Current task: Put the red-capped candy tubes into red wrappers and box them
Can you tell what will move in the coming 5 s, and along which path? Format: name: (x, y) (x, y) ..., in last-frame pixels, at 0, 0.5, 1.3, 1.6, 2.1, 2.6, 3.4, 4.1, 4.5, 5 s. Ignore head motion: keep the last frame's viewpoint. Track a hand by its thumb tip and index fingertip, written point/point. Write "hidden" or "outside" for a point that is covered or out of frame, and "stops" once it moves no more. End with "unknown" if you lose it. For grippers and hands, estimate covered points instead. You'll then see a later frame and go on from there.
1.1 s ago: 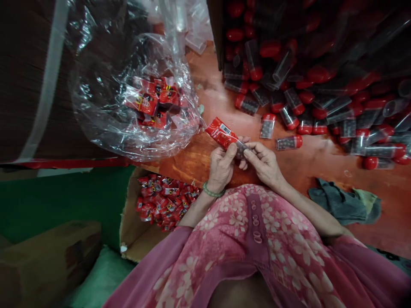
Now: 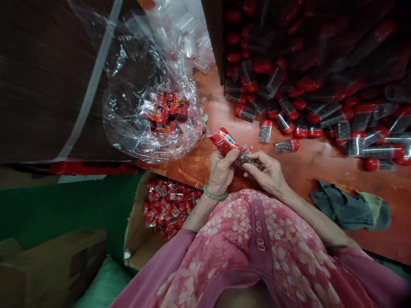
red-capped clear candy tube: (240, 155) (239, 155) (239, 149) (236, 151) (235, 150) (238, 146) (234, 149) (233, 150) (236, 149) (236, 151)
red printed wrapper: (225, 142) (224, 143) (230, 134) (227, 137) (225, 135) (224, 136) (220, 139) (222, 140) (226, 143) (227, 147)
left hand: (238, 148)/(242, 148) (238, 147)/(243, 148) (234, 146)/(243, 147) (227, 148)/(236, 140) (224, 147)/(238, 147) (234, 149)/(235, 148) (233, 144)/(239, 143) (232, 145)/(236, 141) (239, 148)/(242, 147) (235, 147)/(241, 148)
right hand: (243, 165)/(244, 162) (243, 162)/(243, 160) (243, 153)/(245, 157) (242, 154)/(243, 159) (241, 153)/(242, 156) (241, 153)/(242, 151) (237, 155)/(237, 155) (238, 153)/(239, 156) (237, 153)/(240, 154) (237, 160)/(242, 149)

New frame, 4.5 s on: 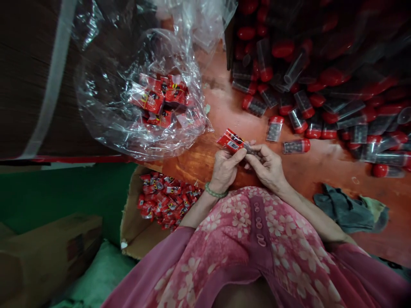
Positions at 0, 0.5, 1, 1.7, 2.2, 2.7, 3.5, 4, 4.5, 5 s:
red-capped clear candy tube: (244, 149) (244, 151) (243, 151) (219, 166) hidden hidden hidden hidden hidden hidden
red printed wrapper: (232, 142) (234, 147) (241, 150) (219, 166) hidden hidden hidden hidden hidden hidden
red-capped clear candy tube: (275, 128) (275, 128) (275, 128) (275, 128) (275, 128) (273, 126) (286, 147) (260, 152) (278, 150) (275, 157)
left hand: (248, 149)/(250, 147) (244, 149)/(249, 148) (252, 153)/(252, 156) (234, 174)/(236, 167) (196, 192)/(188, 172) (267, 219)/(257, 208) (248, 159)/(252, 157) (250, 159)/(250, 152) (250, 159)/(248, 160) (247, 158)/(247, 158)
right hand: (245, 155)/(247, 153) (244, 161)/(250, 149) (246, 164)/(252, 153) (241, 184)/(243, 168) (278, 143)/(272, 131) (266, 131)/(278, 116) (273, 151)/(278, 145) (261, 156)/(257, 152) (263, 153)/(268, 150) (270, 161)/(268, 153)

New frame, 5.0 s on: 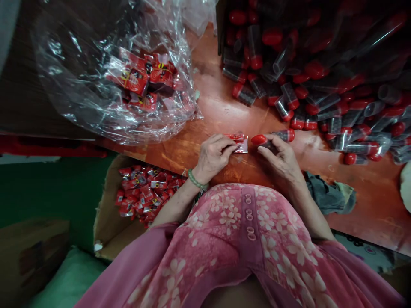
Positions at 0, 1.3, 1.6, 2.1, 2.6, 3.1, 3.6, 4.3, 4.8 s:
red-capped clear candy tube: (263, 143) (260, 163) (265, 162) (257, 163) (266, 156) (262, 159) (258, 165) stops
red printed wrapper: (238, 144) (238, 161) (242, 161) (239, 158) (241, 158) (239, 160) (239, 166) (239, 167) (243, 168)
left hand: (237, 146)/(237, 147) (244, 164)/(244, 162) (244, 164)/(245, 163) (242, 159)/(244, 161) (244, 164)/(240, 163) (245, 167)/(240, 165) (246, 170)/(242, 170) (246, 172)/(244, 173) (250, 174)/(251, 174)
right hand: (259, 148)/(257, 141) (257, 168)/(246, 159) (263, 169)/(251, 160) (253, 173)/(244, 163) (262, 165)/(254, 149) (260, 167)/(250, 159) (257, 171)/(244, 166) (257, 171)/(246, 169) (257, 171)/(250, 170)

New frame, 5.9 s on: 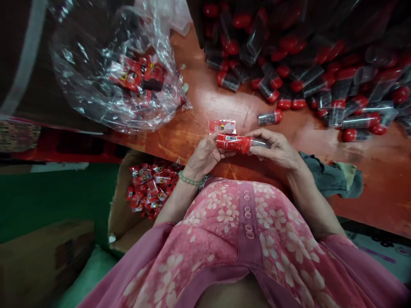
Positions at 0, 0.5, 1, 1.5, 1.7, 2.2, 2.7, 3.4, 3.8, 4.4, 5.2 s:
red-capped clear candy tube: (252, 144) (243, 133) (241, 129) (239, 131) (235, 130) (236, 130) (234, 128) (230, 119) (231, 119) (142, 183) hidden
red printed wrapper: (232, 144) (227, 124) (227, 122) (228, 121) (223, 120) (226, 121) (224, 117) (225, 116) (231, 119) (142, 183) hidden
red printed wrapper: (222, 127) (222, 127) (222, 127) (222, 127) (222, 127) (222, 127) (222, 127) (222, 127) (222, 127) (222, 127) (218, 119)
left hand: (216, 139)/(232, 136) (238, 130)/(238, 132) (240, 126)/(240, 130) (235, 126)/(238, 131) (232, 121)/(232, 125) (236, 123)/(236, 129) (233, 119)/(234, 126) (228, 110)/(235, 122) (236, 117)/(241, 132) (150, 186)/(149, 188) (224, 134)/(230, 132)
right hand: (247, 150)/(242, 139) (236, 142)/(239, 130) (241, 137)/(240, 123) (237, 142)/(238, 122) (235, 142)/(236, 123) (233, 142)/(235, 122) (236, 140)/(237, 122) (233, 131)/(238, 122) (234, 129)/(245, 127) (230, 136)/(227, 124) (232, 137)/(230, 133)

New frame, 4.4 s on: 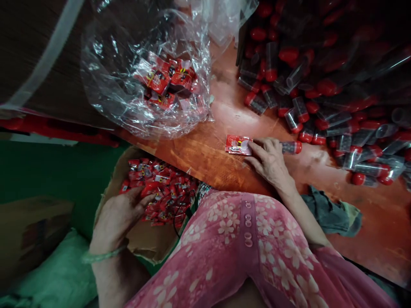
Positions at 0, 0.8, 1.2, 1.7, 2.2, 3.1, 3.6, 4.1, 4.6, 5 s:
red-capped clear candy tube: (290, 147) (290, 147) (282, 150) (283, 149) (270, 155) (262, 164) (258, 161) (257, 162) (259, 163) (259, 143)
red printed wrapper: (239, 145) (242, 143) (243, 144) (242, 144) (243, 155) (243, 164) (241, 163) (242, 162) (243, 164) (239, 136)
left hand: (157, 194)/(155, 195) (242, 154)/(247, 152) (243, 151)/(246, 149) (247, 150)/(244, 151) (251, 162)/(246, 159) (254, 171)/(256, 167) (253, 169)/(255, 167) (255, 170)/(258, 162) (255, 167)/(257, 165) (244, 156)/(247, 150)
right hand: (247, 157)/(247, 144) (249, 158)/(246, 152) (282, 155)/(279, 147) (287, 152)/(283, 138) (276, 161)/(280, 150) (267, 168)/(261, 162) (262, 165)/(257, 159) (262, 165)/(258, 160) (262, 166)/(258, 160) (263, 149)/(266, 140)

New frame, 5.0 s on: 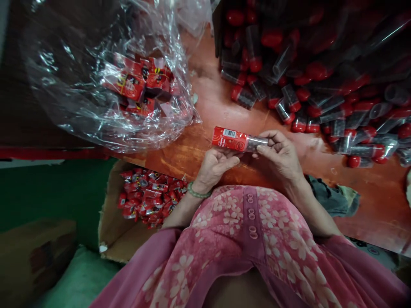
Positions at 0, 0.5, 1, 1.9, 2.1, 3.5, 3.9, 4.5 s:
red-capped clear candy tube: (251, 143) (244, 142) (240, 143) (241, 140) (243, 141) (228, 150) hidden hidden
red printed wrapper: (229, 139) (223, 134) (221, 132) (229, 132) (233, 135) (228, 150) hidden hidden
left hand: (238, 158)/(241, 149) (236, 143)/(236, 142) (238, 138)/(241, 136) (238, 137)/(241, 147) (243, 140)/(245, 152) (235, 161)/(239, 162) unknown
right hand: (256, 149)/(259, 137) (245, 151)/(245, 141) (239, 154)/(241, 144) (241, 150)/(245, 136) (242, 151)/(249, 141) (235, 171)/(244, 154) (239, 153)/(236, 138) (238, 153)/(232, 146)

